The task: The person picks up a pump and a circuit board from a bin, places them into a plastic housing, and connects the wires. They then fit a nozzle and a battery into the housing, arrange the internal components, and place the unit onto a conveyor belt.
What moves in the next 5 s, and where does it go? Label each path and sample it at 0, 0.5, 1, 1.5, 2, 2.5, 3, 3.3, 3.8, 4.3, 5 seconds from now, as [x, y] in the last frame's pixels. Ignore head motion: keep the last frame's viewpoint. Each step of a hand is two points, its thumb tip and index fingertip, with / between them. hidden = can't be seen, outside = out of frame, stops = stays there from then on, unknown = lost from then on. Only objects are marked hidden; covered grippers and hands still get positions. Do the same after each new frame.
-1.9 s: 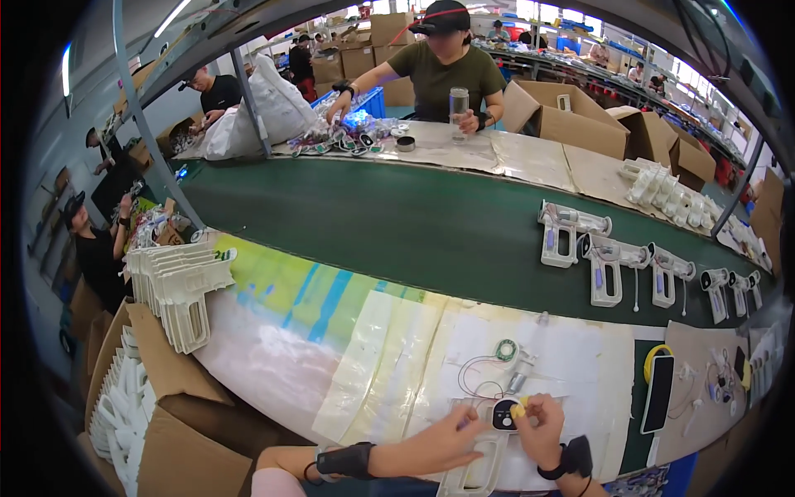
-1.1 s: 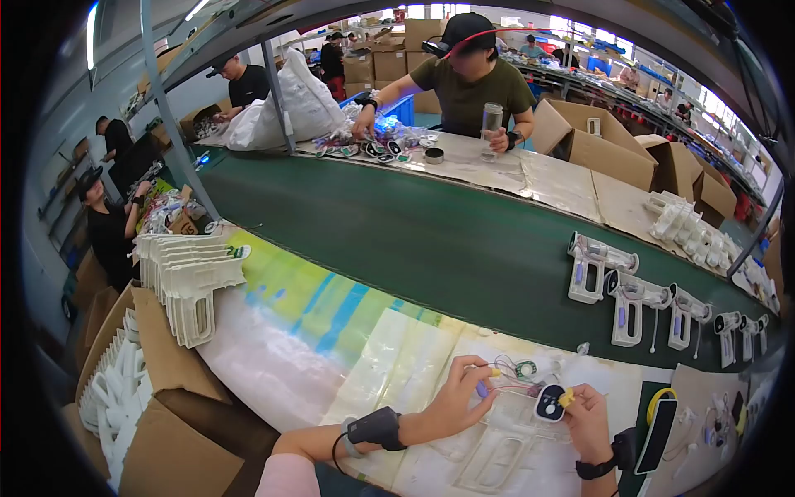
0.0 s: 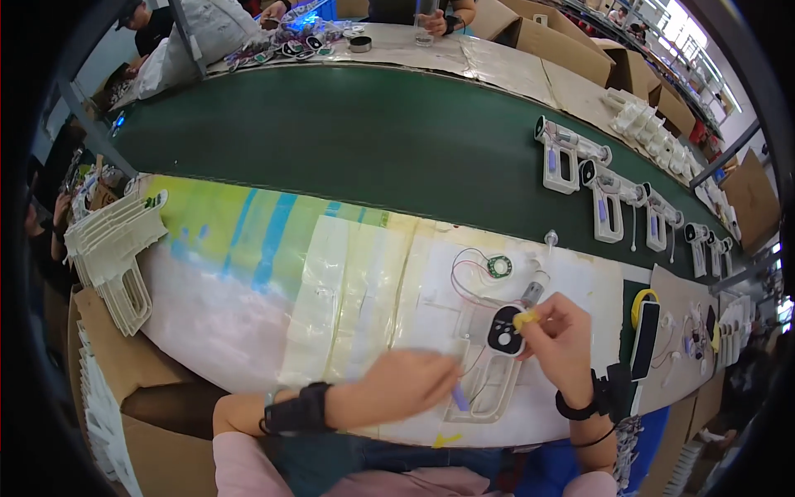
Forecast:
wired pump, circuit board and battery assembly: [519, 309] [511, 295] [495, 294] [495, 298] [496, 296] [499, 296] [496, 301] [494, 298] [495, 300] [495, 300] [495, 333]
left hand: [453, 381]/[451, 371] [476, 286]/[491, 264] [464, 348]/[480, 292] [467, 356]/[477, 308] [478, 289]/[477, 282] [464, 320]/[472, 294] [460, 338]/[464, 317] [458, 340]/[461, 318] [463, 368]/[469, 342] [463, 357]/[465, 328] [463, 355]/[462, 331]
right hand: [523, 322]/[531, 325] [514, 312]/[524, 317] [488, 312]/[497, 313] [479, 324]/[485, 325] [483, 401]/[505, 368] [510, 397]/[533, 373] [469, 406]/[482, 389] [473, 407]/[482, 393] [496, 373]/[494, 364] [515, 311]/[502, 298] [530, 350]/[520, 334]

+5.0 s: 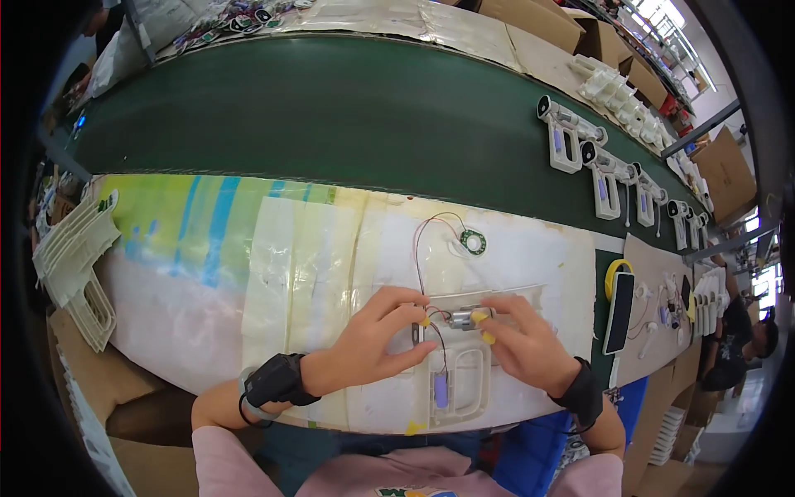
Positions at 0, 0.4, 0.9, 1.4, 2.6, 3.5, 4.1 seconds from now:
wired pump, circuit board and battery assembly: [462, 319] [468, 316] [467, 317] [533, 322] [455, 293] [499, 306] [515, 302]
left hand: [429, 345]/[425, 320] [424, 345]/[421, 321] [415, 338]/[410, 307] [527, 350]/[531, 314] [416, 188]/[432, 199] [530, 298]/[517, 298] unknown
right hand: [502, 335]/[490, 319] [525, 232]/[523, 227] [488, 231]/[494, 218] [553, 357]/[568, 326] [502, 382]/[510, 361] [559, 310]/[563, 302] [561, 304]/[564, 296]

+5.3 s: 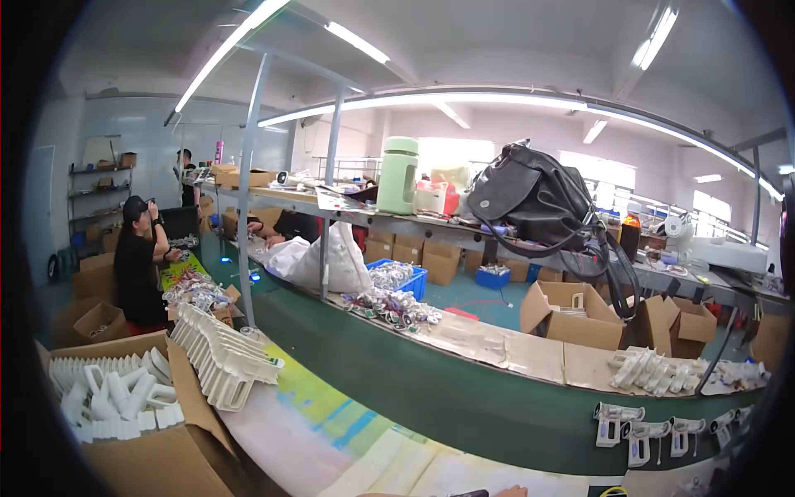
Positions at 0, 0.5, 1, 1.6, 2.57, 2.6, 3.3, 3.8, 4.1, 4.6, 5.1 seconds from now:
left hand: outside [483, 490]/[488, 485] outside outside outside outside outside outside outside outside outside

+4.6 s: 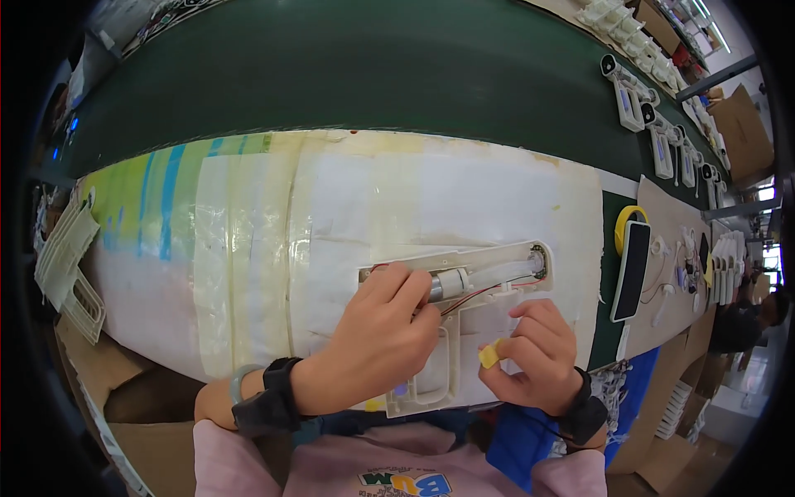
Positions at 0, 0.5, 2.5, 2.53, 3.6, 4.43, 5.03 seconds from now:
white plastic toy gun housing: [443, 316] [440, 309] [478, 307] [470, 301] [579, 67] stops
wired pump, circuit board and battery assembly: [445, 285] [440, 279] [477, 277] [466, 269] [576, 52] stops
white toy gun housing with fitted components: [627, 89] [627, 89] [627, 89] [627, 89] [627, 89] [657, 99] [660, 115]
left hand: [427, 325]/[422, 323] [431, 320]/[422, 317] [381, 280]/[386, 266] [378, 281]/[381, 265] [381, 240]/[363, 186] [342, 230]/[323, 183] [305, 245]/[308, 225]
right hand: [494, 339]/[512, 349] [465, 349]/[488, 353] [444, 361]/[455, 349] [446, 353]/[453, 343] [621, 112]/[630, 113] [616, 118]/[627, 116] [626, 141]/[644, 135]

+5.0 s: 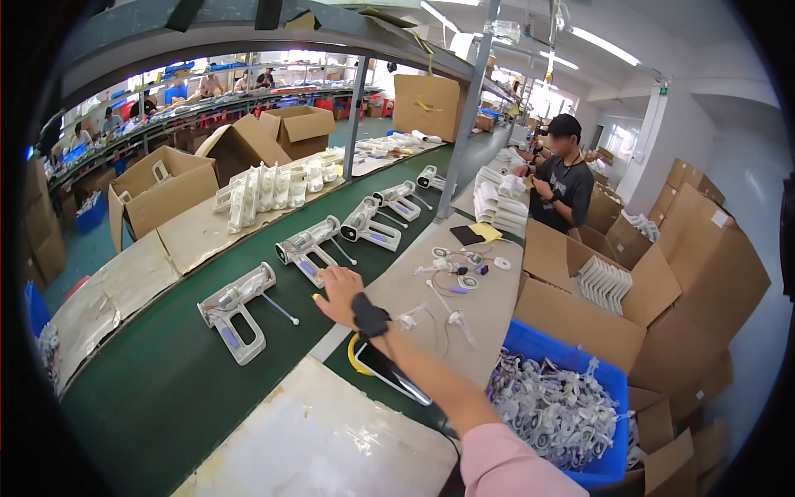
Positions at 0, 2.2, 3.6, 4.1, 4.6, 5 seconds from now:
wired pump, circuit board and battery assembly: hidden hidden hidden [597, 323] [633, 339] [181, 432]
right hand: [318, 297]/[322, 276] [512, 308]/[519, 299] [479, 429]/[480, 420] [638, 275]/[622, 268] unknown

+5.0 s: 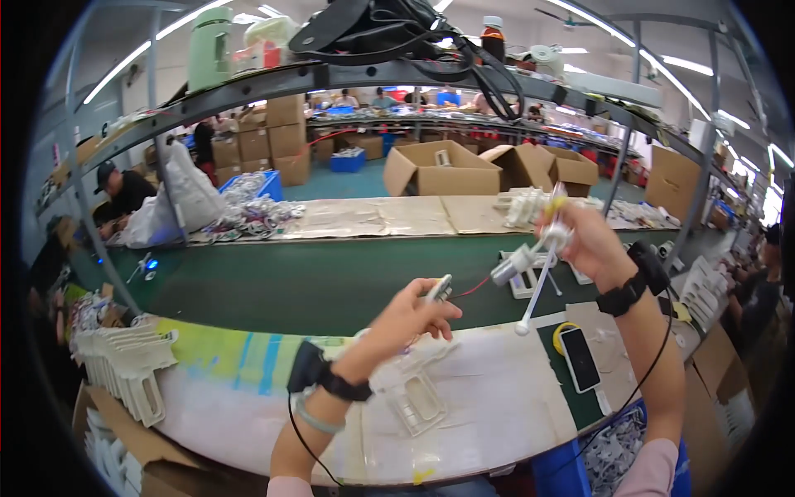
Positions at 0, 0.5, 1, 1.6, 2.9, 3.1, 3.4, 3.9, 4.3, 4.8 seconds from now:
wired pump, circuit board and battery assembly: [512, 266] [441, 328] [448, 326] [452, 311] [449, 297] [432, 304] [434, 328] [384, 325] [392, 311] [401, 332]
left hand: [446, 308]/[445, 287] [449, 318]/[446, 300] [434, 305]/[431, 306] [450, 290]/[440, 282] [409, 280]/[392, 274] [398, 285]/[386, 275] [407, 304]/[404, 301] [402, 310]/[402, 293] [380, 304]/[385, 289] [390, 328]/[387, 309]
right hand: [554, 207]/[539, 211] [476, 298]/[472, 304] [465, 286]/[457, 294] [473, 263]/[462, 274] [478, 247]/[475, 255] [468, 250]/[464, 258] [449, 304]/[451, 300] [394, 335]/[396, 321] [416, 329]/[414, 328] [422, 343]/[424, 333]

